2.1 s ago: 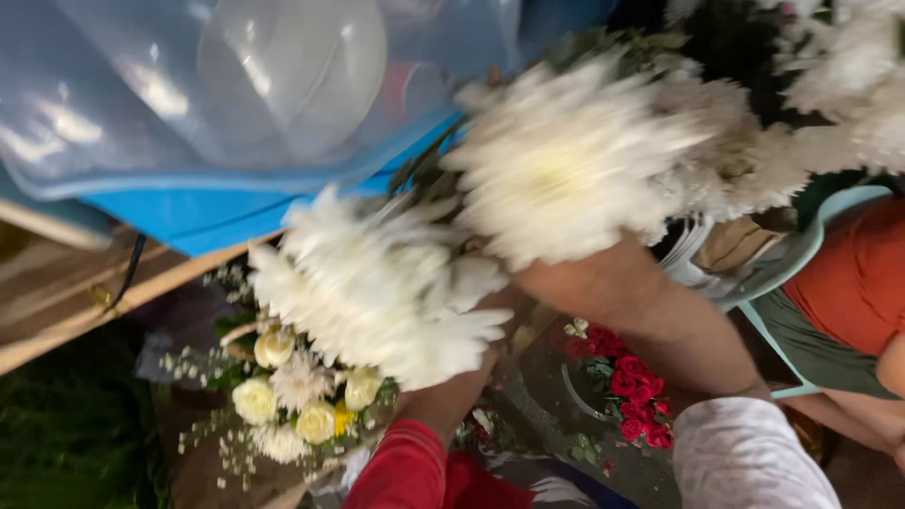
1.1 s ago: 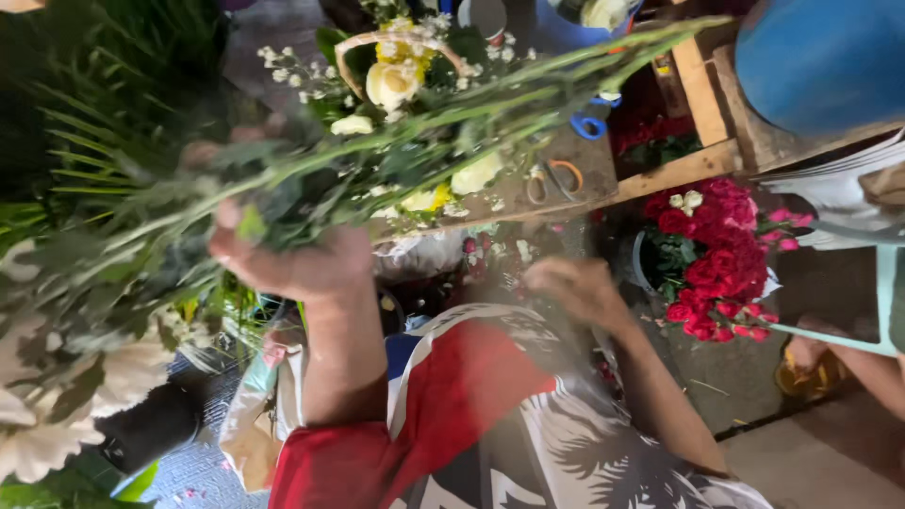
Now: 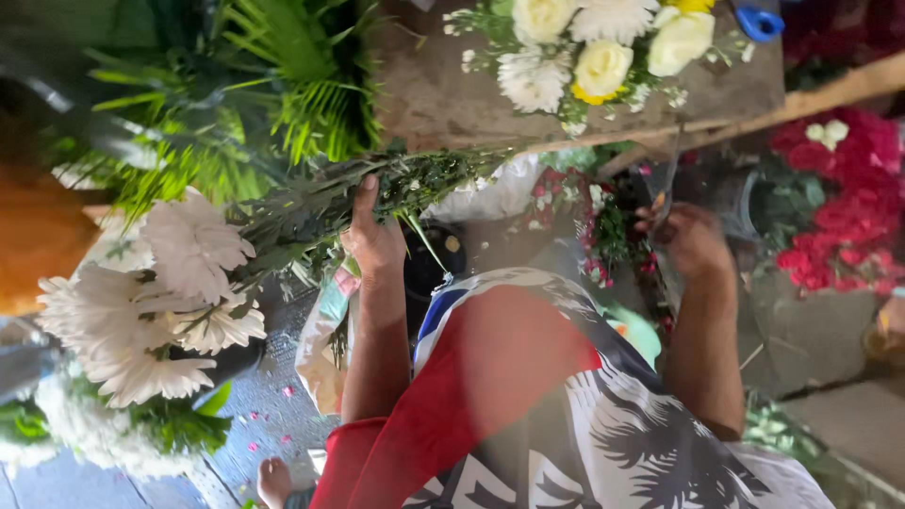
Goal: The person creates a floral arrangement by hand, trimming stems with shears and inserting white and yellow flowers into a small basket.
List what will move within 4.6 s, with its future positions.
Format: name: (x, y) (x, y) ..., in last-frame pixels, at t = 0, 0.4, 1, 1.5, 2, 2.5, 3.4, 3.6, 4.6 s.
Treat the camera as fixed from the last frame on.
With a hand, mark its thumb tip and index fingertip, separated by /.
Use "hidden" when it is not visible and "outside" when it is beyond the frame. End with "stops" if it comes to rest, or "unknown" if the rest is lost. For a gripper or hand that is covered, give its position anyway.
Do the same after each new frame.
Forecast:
bunch of white chrysanthemums: (269, 240) (341, 198) (376, 191) (393, 181) (464, 192) (450, 192) (441, 209) (442, 210) (427, 190)
orange and gray handled shears: (665, 191) (601, 249) (539, 240) (580, 260) (583, 226) (578, 229) (567, 231) (562, 245) (572, 257)
left hand: (384, 195)/(374, 169) (435, 179)/(425, 149) (485, 203)/(471, 171) (465, 174)/(432, 137) (526, 160)/(502, 154) (499, 162)/(501, 171) (488, 188)/(481, 199) (493, 186)/(486, 191) (489, 157)/(498, 176)
right hand: (653, 221)/(644, 213) (589, 279)/(596, 273) (531, 268)/(542, 263) (575, 290)/(567, 266) (563, 232)/(558, 251) (549, 228)/(563, 246) (547, 231)/(548, 265) (536, 253)/(552, 265) (563, 268)/(558, 272)

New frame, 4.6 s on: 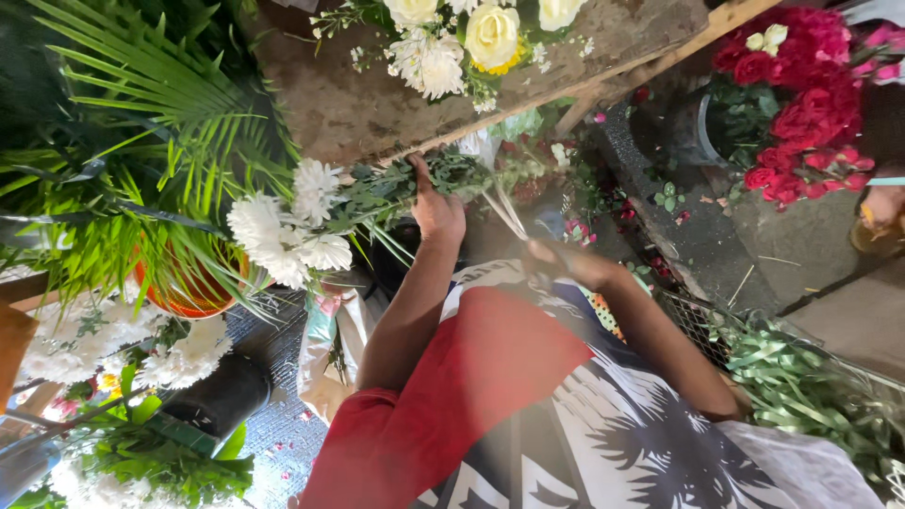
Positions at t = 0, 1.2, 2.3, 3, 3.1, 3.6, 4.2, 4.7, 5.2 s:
bunch of white chrysanthemums: (356, 202) (398, 205) outside outside outside (255, 10) stops
single white chrysanthemum stem: hidden hidden hidden hidden hidden (202, 50) (435, 186) (450, 181) (397, 127)
orange and gray handled shears: (520, 236) hidden hidden hidden hidden (562, 183) (544, 145) (529, 144) (598, 120)
left hand: (413, 153)/(433, 167) (457, 183)/(468, 185) (312, 35)/(270, 37) (343, 29)/(319, 18) (333, 29)/(319, 22) (295, 55)/(299, 72) (450, 192)/(439, 186) (479, 206)/(475, 212) (457, 158)/(447, 161)
right hand: (516, 247)/(518, 250) (512, 207)/(502, 245) (520, 249)/(500, 250) (525, 240)/(524, 211) (532, 237)/(525, 222) (537, 221)/(544, 206) (484, 227)/(530, 228) (485, 212)/(506, 185) (558, 165)/(586, 153)

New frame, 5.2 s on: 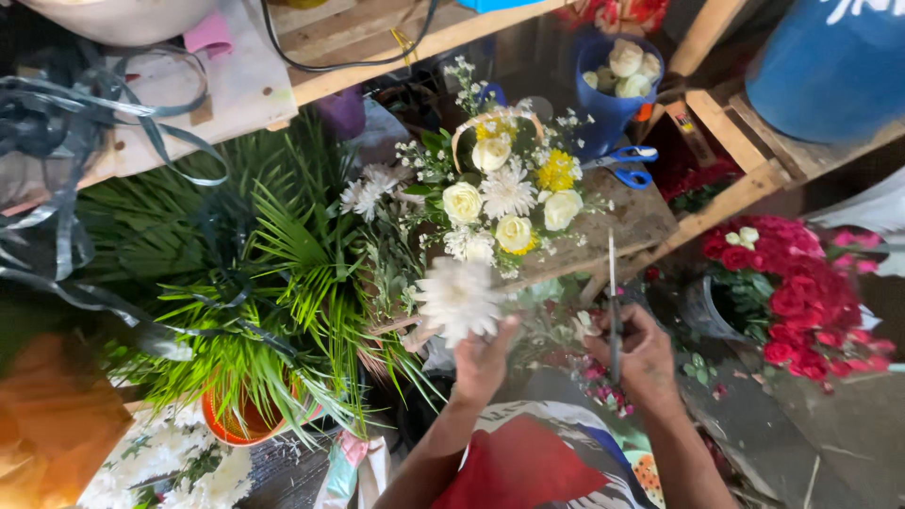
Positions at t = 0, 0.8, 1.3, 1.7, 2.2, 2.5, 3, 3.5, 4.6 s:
single white chrysanthemum stem: (464, 304) (581, 241) (732, 221) (697, 226) (657, 193) (667, 202) (569, 243) (455, 211) (444, 296)
orange and gray handled shears: (614, 308) (649, 269) (759, 288) (730, 288) (703, 267) (716, 264) (649, 270) (614, 315) (657, 311)
small basket of white and yellow flowers: (505, 187) (505, 187) (515, 196) (520, 215) (512, 232) (522, 214) (519, 207) stops
left hand: (507, 329)/(499, 331) (597, 267)/(578, 289) (494, 135)/(493, 142) (488, 158)/(490, 185) (476, 163)/(487, 187) (487, 155)/(500, 178) (606, 291)/(611, 285) (520, 256)/(531, 273) (495, 247)/(503, 241)
right hand: (586, 339)/(608, 332) (621, 299)/(646, 296) (711, 299)/(718, 301) (688, 302)/(701, 310) (655, 277)/(671, 272) (664, 279)/(678, 284) (608, 297)/(626, 280) (584, 340)/(592, 334) (642, 310)/(654, 315)

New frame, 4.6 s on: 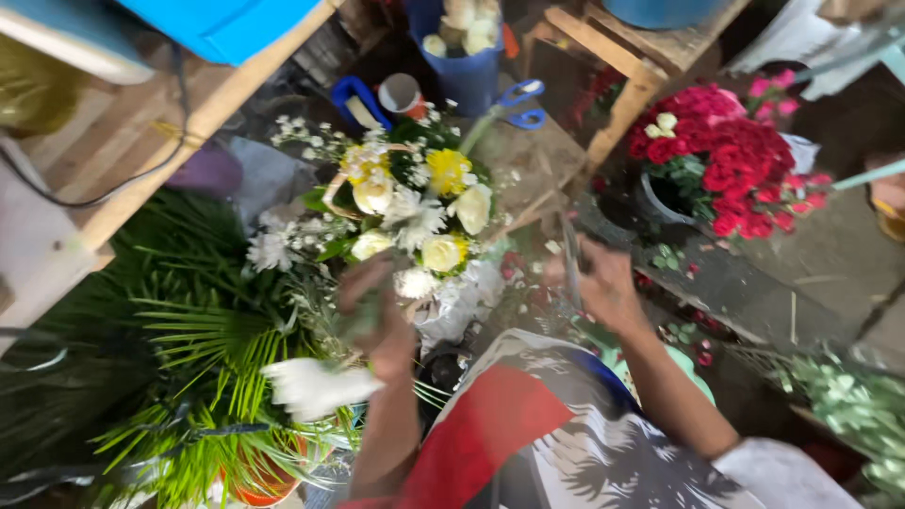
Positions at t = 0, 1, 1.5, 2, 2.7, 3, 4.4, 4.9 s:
single white chrysanthemum stem: (346, 346) (511, 330) (325, 379) (259, 164) (304, 122) (326, 114) (352, 136) (368, 188)
orange and gray handled shears: (570, 262) (590, 225) (586, 222) (551, 232) (572, 233) (568, 234) (560, 244) (573, 245)
small basket of white and yellow flowers: (403, 209) (403, 209) (403, 209) (403, 209) (403, 209) (403, 209) (403, 209) (419, 221)
left hand: (382, 273)/(386, 266) (534, 299)/(550, 285) (345, 301)/(353, 268) (309, 186)/(295, 171) (342, 165)/(320, 177) (349, 177)/(348, 166) (355, 204)/(351, 178) (380, 235)/(366, 199)
right hand: (556, 266)/(570, 266) (585, 227)/(563, 243) (570, 237)/(554, 268) (539, 248)/(541, 274) (553, 250)/(551, 271) (547, 250)/(545, 272) (541, 260)/(540, 282) (549, 258)/(549, 279)

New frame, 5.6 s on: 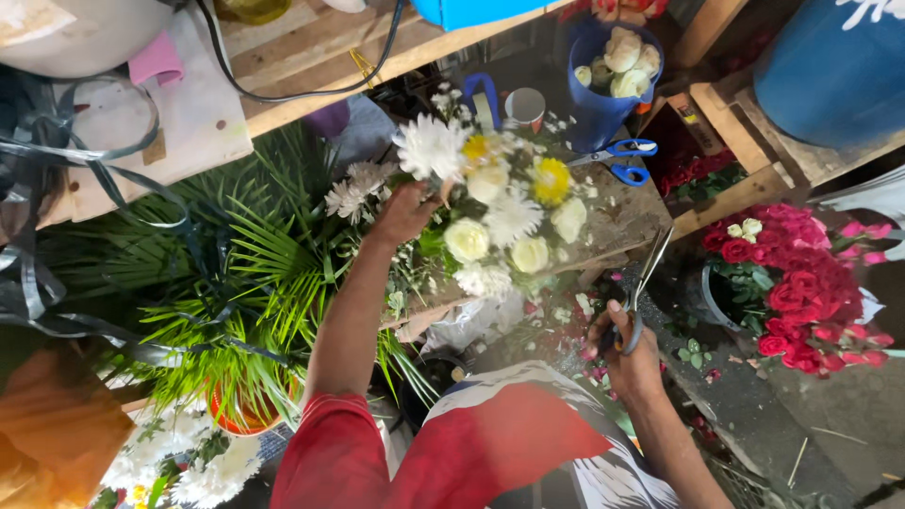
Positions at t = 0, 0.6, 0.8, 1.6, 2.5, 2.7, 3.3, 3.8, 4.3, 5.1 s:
single white chrysanthemum stem: (431, 158) (426, 152) (430, 133) (443, 136) (458, 119) (454, 135) (400, 195) (298, 319) (578, 355) (449, 306)
orange and gray handled shears: (635, 297) (636, 300) (625, 290) (452, 145) (476, 136) (476, 125) (525, 144) (596, 274) (674, 258) (634, 258)
small basket of white and yellow flowers: (502, 212) (504, 219) (482, 212) (507, 200) stops
left hand: (440, 206)/(431, 183) (436, 186)/(436, 171) (419, 168)/(416, 152) (440, 177)/(449, 174) (472, 158)/(466, 131) (469, 170)/(468, 148) (433, 187)/(414, 168) (341, 269)/(350, 278) (566, 360)/(599, 320) (507, 325)/(479, 309)
right hand: (611, 304)/(599, 323) (608, 307)/(597, 326) (591, 290)/(591, 310) (481, 164)/(477, 152) (497, 171)/(500, 159) (489, 167)/(500, 149) (512, 185)/(547, 163) (575, 304)/(592, 305) (647, 283)/(639, 244) (626, 263)/(641, 265)

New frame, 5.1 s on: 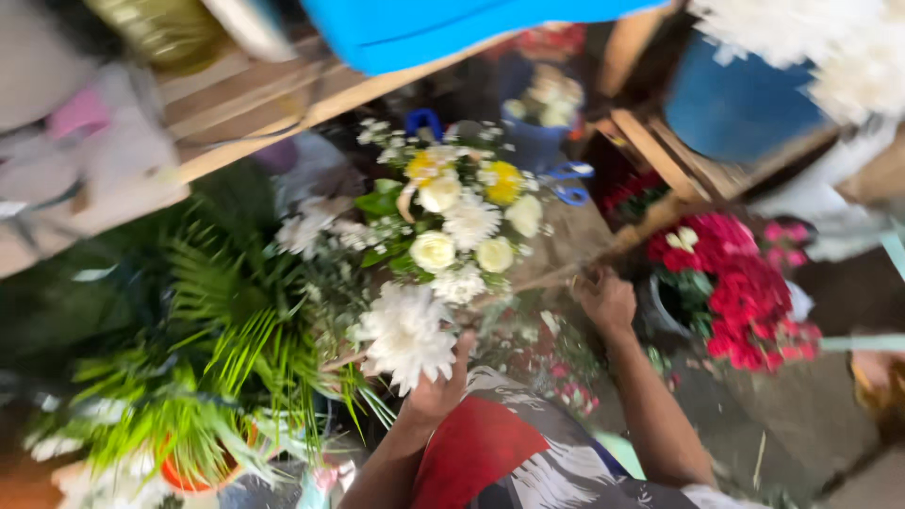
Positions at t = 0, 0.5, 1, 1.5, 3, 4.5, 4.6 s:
single white chrysanthemum stem: (410, 336) (443, 308) (609, 339) (774, 341) (534, 85) (421, 110) (423, 113)
orange and gray handled shears: (587, 276) (566, 246) (572, 250) stops
small basket of white and yellow flowers: (460, 215) (460, 215) (460, 215) (460, 215) (455, 247) stops
left hand: (468, 350)/(439, 336) (472, 336)/(463, 329) (545, 337)/(551, 347) (427, 207)/(405, 168) (443, 191)/(400, 182) (416, 188)/(407, 194) (417, 186)/(408, 194)
right hand: (581, 281)/(595, 282) (567, 263)/(585, 243) (554, 367)/(551, 338) (685, 355)/(681, 361) (488, 118)/(482, 112) (439, 174)/(448, 173) (437, 172)/(445, 169)

